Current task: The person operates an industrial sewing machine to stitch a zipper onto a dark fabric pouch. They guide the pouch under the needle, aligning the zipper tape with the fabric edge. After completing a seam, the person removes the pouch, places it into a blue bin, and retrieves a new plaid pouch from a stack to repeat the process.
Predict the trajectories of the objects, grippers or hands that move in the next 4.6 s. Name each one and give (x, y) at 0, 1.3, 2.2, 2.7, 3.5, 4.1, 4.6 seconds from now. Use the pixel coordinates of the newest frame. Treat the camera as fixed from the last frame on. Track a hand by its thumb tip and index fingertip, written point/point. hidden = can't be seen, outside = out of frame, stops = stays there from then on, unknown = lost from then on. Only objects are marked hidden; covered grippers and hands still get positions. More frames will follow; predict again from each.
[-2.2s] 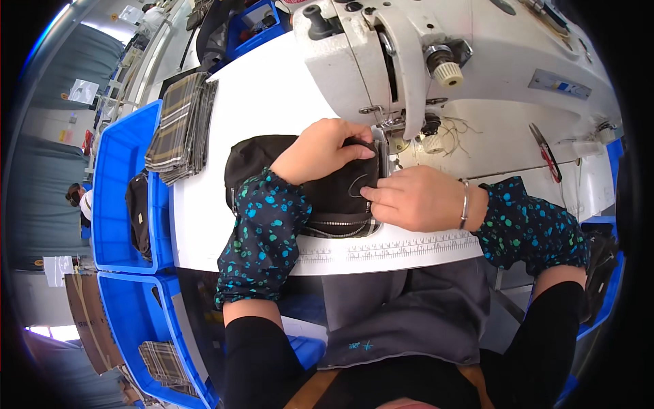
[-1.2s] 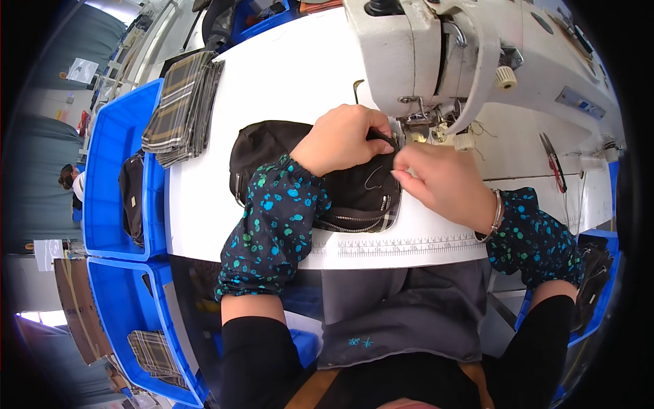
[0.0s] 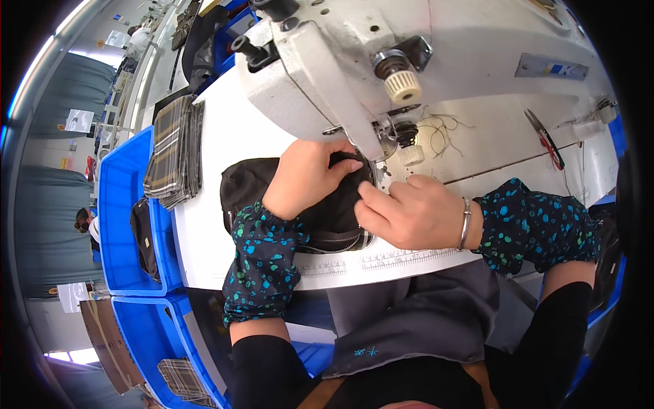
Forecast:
dark zippered pouch with plaid panel: (298, 202) (302, 209) (305, 208) (306, 198) (303, 182) stops
left hand: (353, 165)/(349, 154) (352, 159)/(339, 151) (353, 154)/(339, 147) (365, 141)/(350, 127) (364, 215)/(372, 177) (367, 217)/(374, 194) (367, 212)/(378, 189)
right hand: (380, 215)/(383, 206) (386, 222)/(384, 201) (384, 217)/(384, 200) (394, 202)/(387, 183) (398, 196)/(393, 182) (410, 189)/(397, 168) (417, 183)/(397, 156)

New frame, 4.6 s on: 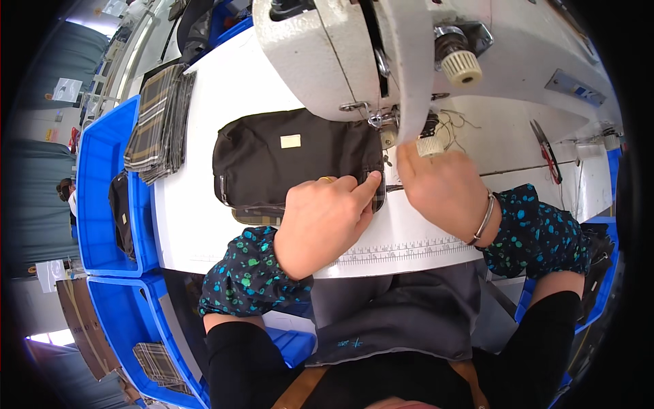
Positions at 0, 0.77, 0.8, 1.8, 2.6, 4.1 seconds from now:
dark zippered pouch with plaid panel: (298, 166) (300, 166) (301, 166) (293, 143) (291, 143) (306, 187)
left hand: (361, 201)/(375, 178) (367, 197)/(376, 179) (369, 196)/(377, 180) (369, 158)/(372, 141) (354, 180)/(373, 160) (365, 177)/(366, 151)
right hand: (415, 176)/(397, 147) (400, 215)/(399, 198) (397, 222)/(397, 206) (391, 193)/(385, 172) (388, 205)/(383, 187) (392, 181)/(385, 170)

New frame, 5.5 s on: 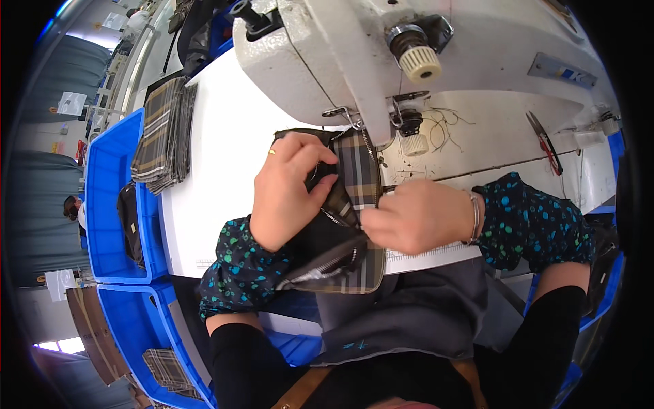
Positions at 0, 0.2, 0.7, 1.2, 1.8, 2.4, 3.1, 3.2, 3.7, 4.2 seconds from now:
dark zippered pouch with plaid panel: (325, 210) (333, 217) (331, 216) (328, 215) (322, 192) (320, 175) (320, 167) (315, 165) (318, 162) (321, 167)
left hand: (333, 179)/(328, 164) (360, 215)/(375, 197) (346, 219)/(372, 202) (362, 237)/(377, 216) (353, 196)/(370, 180) (334, 172)/(344, 145) (299, 150)/(301, 148) (343, 207)/(353, 205) (343, 186)/(363, 164) (343, 207)/(365, 193)
right hand: (387, 234)/(392, 228) (390, 241)/(396, 235) (405, 266)/(408, 253) (400, 276)/(396, 258) (388, 239)/(392, 230) (367, 202)/(372, 178) (385, 215)/(384, 207) (385, 216)/(384, 208) (389, 197)/(383, 187) (396, 221)/(399, 213)

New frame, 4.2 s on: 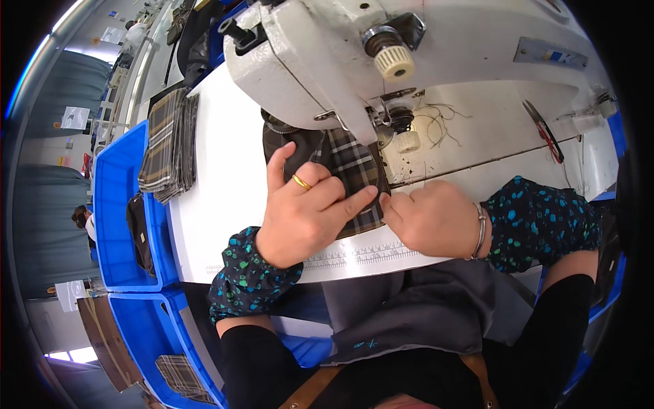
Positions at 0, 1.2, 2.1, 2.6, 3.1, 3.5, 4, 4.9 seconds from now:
dark zippered pouch with plaid panel: (322, 169) (311, 133) (310, 128) (306, 130) (300, 150) (301, 164) (303, 176) (303, 180)
left hand: (346, 207)/(366, 192) (358, 165)/(367, 144) (356, 171)/(365, 150) (352, 172)/(365, 149) (359, 171)/(361, 146) (360, 180)/(366, 151) (353, 180)/(354, 159) (357, 187)/(368, 153)
right hand: (399, 218)/(401, 211) (390, 184)/(380, 168) (392, 182)/(380, 165) (390, 178)/(376, 162) (387, 177)/(380, 168) (390, 179)/(391, 173) (385, 206)/(373, 189) (391, 201)/(394, 192)

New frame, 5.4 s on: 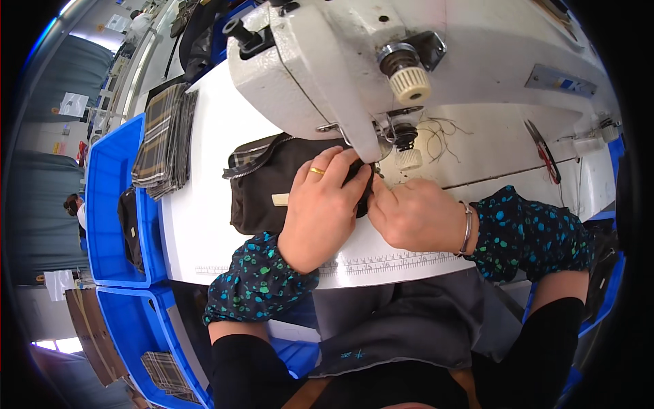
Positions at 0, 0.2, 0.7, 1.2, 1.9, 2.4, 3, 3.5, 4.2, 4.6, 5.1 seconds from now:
dark zippered pouch with plaid panel: (299, 184) (298, 183) (295, 170) (296, 169) (300, 178) (297, 171) (294, 167) (288, 159) (289, 152) (292, 170) (314, 209)
left hand: (350, 192)/(366, 162) (351, 195)/(369, 165) (355, 180)/(363, 151) (338, 179)/(347, 155) (351, 194)/(369, 177) (350, 180)/(365, 165) (352, 184)/(361, 161) (346, 167)/(360, 148) (349, 166)/(359, 146) (339, 177)/(351, 150) (353, 187)/(354, 160)
right hand: (386, 215)/(387, 198) (386, 219)/(387, 202) (384, 206)/(387, 193) (386, 215)/(383, 200) (386, 224)/(379, 204) (387, 209)/(378, 189) (387, 210)/(375, 186) (387, 210)/(375, 186) (388, 204)/(376, 186) (372, 215)/(366, 191) (366, 232)/(364, 219)

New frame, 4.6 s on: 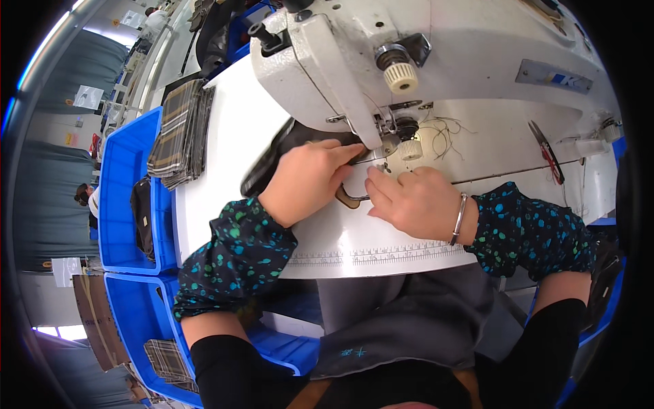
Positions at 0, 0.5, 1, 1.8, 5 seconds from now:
dark zippered pouch with plaid panel: (305, 164) (324, 201) (324, 204) (338, 213) (327, 141)
left hand: (349, 171)/(361, 146) (362, 181)/(363, 156) (342, 181)/(356, 142) (372, 198)/(370, 152) (349, 197)/(364, 168)
right hand: (380, 209)/(375, 186) (373, 226)/(371, 213) (381, 241)/(374, 219) (400, 234)/(391, 206) (384, 198)/(385, 186)

